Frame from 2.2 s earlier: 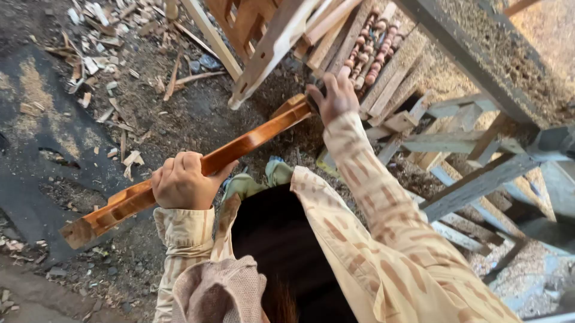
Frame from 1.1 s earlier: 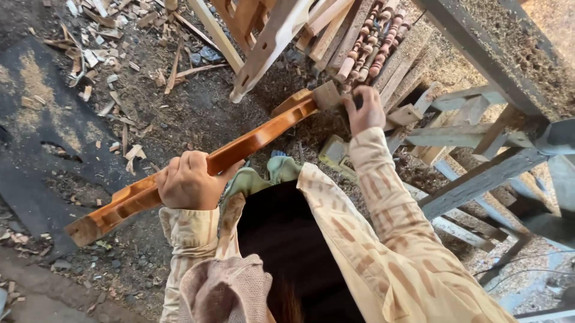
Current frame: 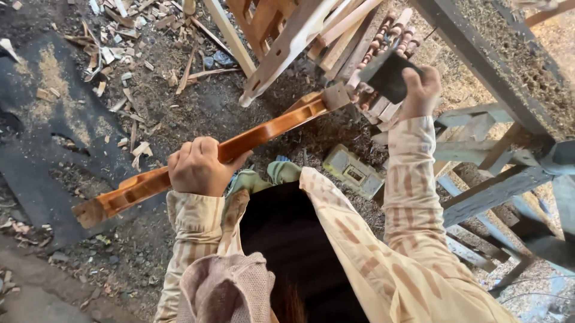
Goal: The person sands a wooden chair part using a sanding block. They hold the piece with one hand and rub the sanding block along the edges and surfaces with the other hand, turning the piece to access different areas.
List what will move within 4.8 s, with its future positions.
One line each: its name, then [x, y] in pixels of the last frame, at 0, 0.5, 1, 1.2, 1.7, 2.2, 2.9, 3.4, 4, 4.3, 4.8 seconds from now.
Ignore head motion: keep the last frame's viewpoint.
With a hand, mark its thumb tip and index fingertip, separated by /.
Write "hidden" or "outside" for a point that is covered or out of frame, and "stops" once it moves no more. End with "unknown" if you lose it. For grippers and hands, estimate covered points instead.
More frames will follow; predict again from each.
dark gray sanding pad: [391, 77] [363, 81] [353, 94] [371, 91] [342, 93] [347, 104] [347, 93] [357, 103] [349, 86] [342, 87] [334, 83]
right hand: [400, 70]/[408, 71] [346, 93]/[356, 91] [356, 78]/[363, 75] [371, 77]/[372, 76] [332, 109]/[326, 92] [340, 121]/[327, 107] [338, 102]/[328, 91] [349, 114]/[341, 104] [340, 91]/[329, 80] [335, 97]/[321, 87] [328, 96]/[317, 82]

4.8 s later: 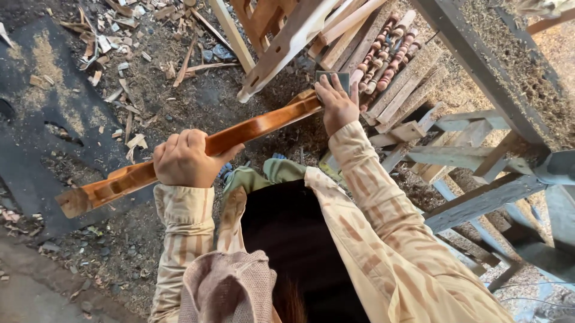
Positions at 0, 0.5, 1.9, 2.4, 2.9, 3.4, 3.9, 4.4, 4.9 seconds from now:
dark gray sanding pad: [332, 84] [335, 96] [349, 94] [337, 86] [336, 98] [336, 103] [347, 94] [367, 77] [336, 94]
right hand: [326, 97]/[316, 83] [328, 109]/[316, 98] [340, 102]/[331, 93] [329, 94]/[319, 85] [333, 111]/[319, 100] [332, 116]/[318, 109] [336, 101]/[324, 93] [350, 95]/[354, 76] [344, 107]/[329, 94]

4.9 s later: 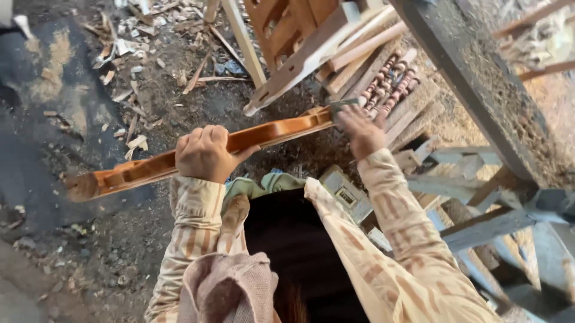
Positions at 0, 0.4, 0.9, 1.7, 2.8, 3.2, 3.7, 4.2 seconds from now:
varnished wooden chair panel: [230, 144] [230, 142] [227, 146] [209, 158] [174, 164] [172, 159] [175, 148] [171, 142]
dark gray sanding pad: [346, 111] [331, 142] [329, 144] [132, 133] [82, 185] [82, 184] [79, 164] [58, 167]
left hand: [256, 147]/[221, 141] [256, 144]/[219, 139] [251, 143]/[221, 136] [171, 179]/[138, 173] [84, 191]/[64, 174] [118, 183]/[86, 167] [102, 167]/[85, 143] [94, 162]/[55, 147]
right hand: [352, 125]/[340, 111] [331, 138]/[334, 133] [333, 130]/[335, 128] [138, 123]/[150, 126] [130, 128]/[130, 118] [134, 130]/[133, 119] [152, 149]/[156, 121] [145, 144]/[152, 114]

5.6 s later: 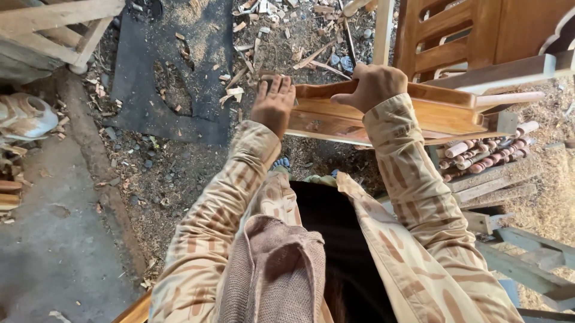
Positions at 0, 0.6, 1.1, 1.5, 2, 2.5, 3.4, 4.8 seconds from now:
left hand: [293, 102]/[294, 87] [291, 101]/[272, 91] [289, 68]/[272, 68] [301, 64]/[283, 75] [296, 49]/[282, 61] [297, 74]/[286, 77] [295, 78]/[287, 78] [296, 75]/[289, 73]
right hand: [337, 103]/[360, 83] [329, 100]/[360, 86] [330, 102]/[360, 89] [329, 104]/[359, 92] stops

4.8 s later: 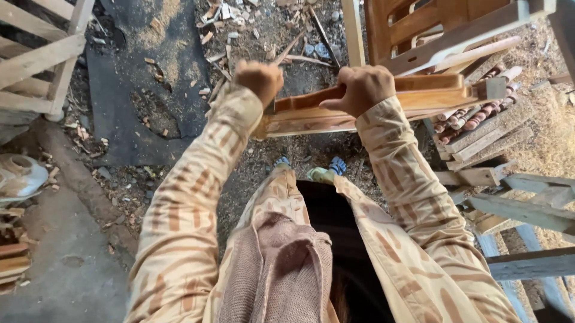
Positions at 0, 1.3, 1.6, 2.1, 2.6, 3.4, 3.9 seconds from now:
dark gray sanding pad: [269, 103] [260, 102] [249, 94] [257, 99] [266, 105] [269, 104] [271, 103]
left hand: [279, 79]/[272, 79] [273, 67]/[263, 71] [254, 62]/[244, 71] [275, 129]/[269, 98] [275, 72]/[267, 81] [274, 68]/[268, 73] [278, 75]/[271, 81]

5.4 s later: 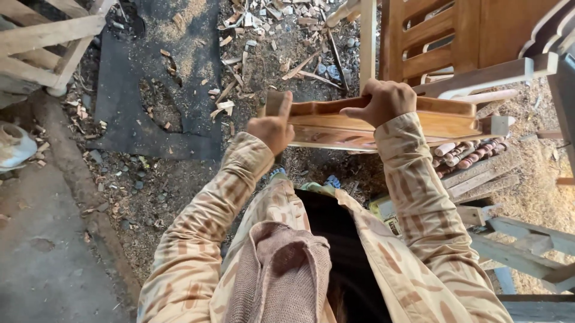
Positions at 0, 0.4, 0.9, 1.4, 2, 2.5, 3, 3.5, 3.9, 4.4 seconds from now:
varnished wooden chair panel: [368, 122] [369, 124] [369, 123] [381, 123] [393, 123] [393, 127] [381, 127] [382, 123] [382, 119] [382, 117]
dark gray sanding pad: hidden [273, 171] [279, 155] [287, 138] [327, 94] [321, 99] [295, 103] [288, 110] [290, 102] [293, 113]
left hand: [291, 130]/[289, 93] [292, 143]/[293, 115] [291, 137]/[293, 107] [305, 123]/[296, 126] [315, 73]/[304, 81] [294, 103]/[287, 105] [274, 128]/[278, 99] [273, 129]/[274, 99] [273, 126]/[275, 96] [275, 123]/[277, 94]
right hand: [346, 114]/[367, 98] [345, 115]/[367, 98] [347, 111]/[368, 95] [342, 108]/[366, 98] [331, 96]/[339, 97] [321, 93]/[326, 83] [287, 115]/[293, 97] [283, 118]/[289, 100] [284, 107]/[288, 96] [286, 119]/[283, 123]

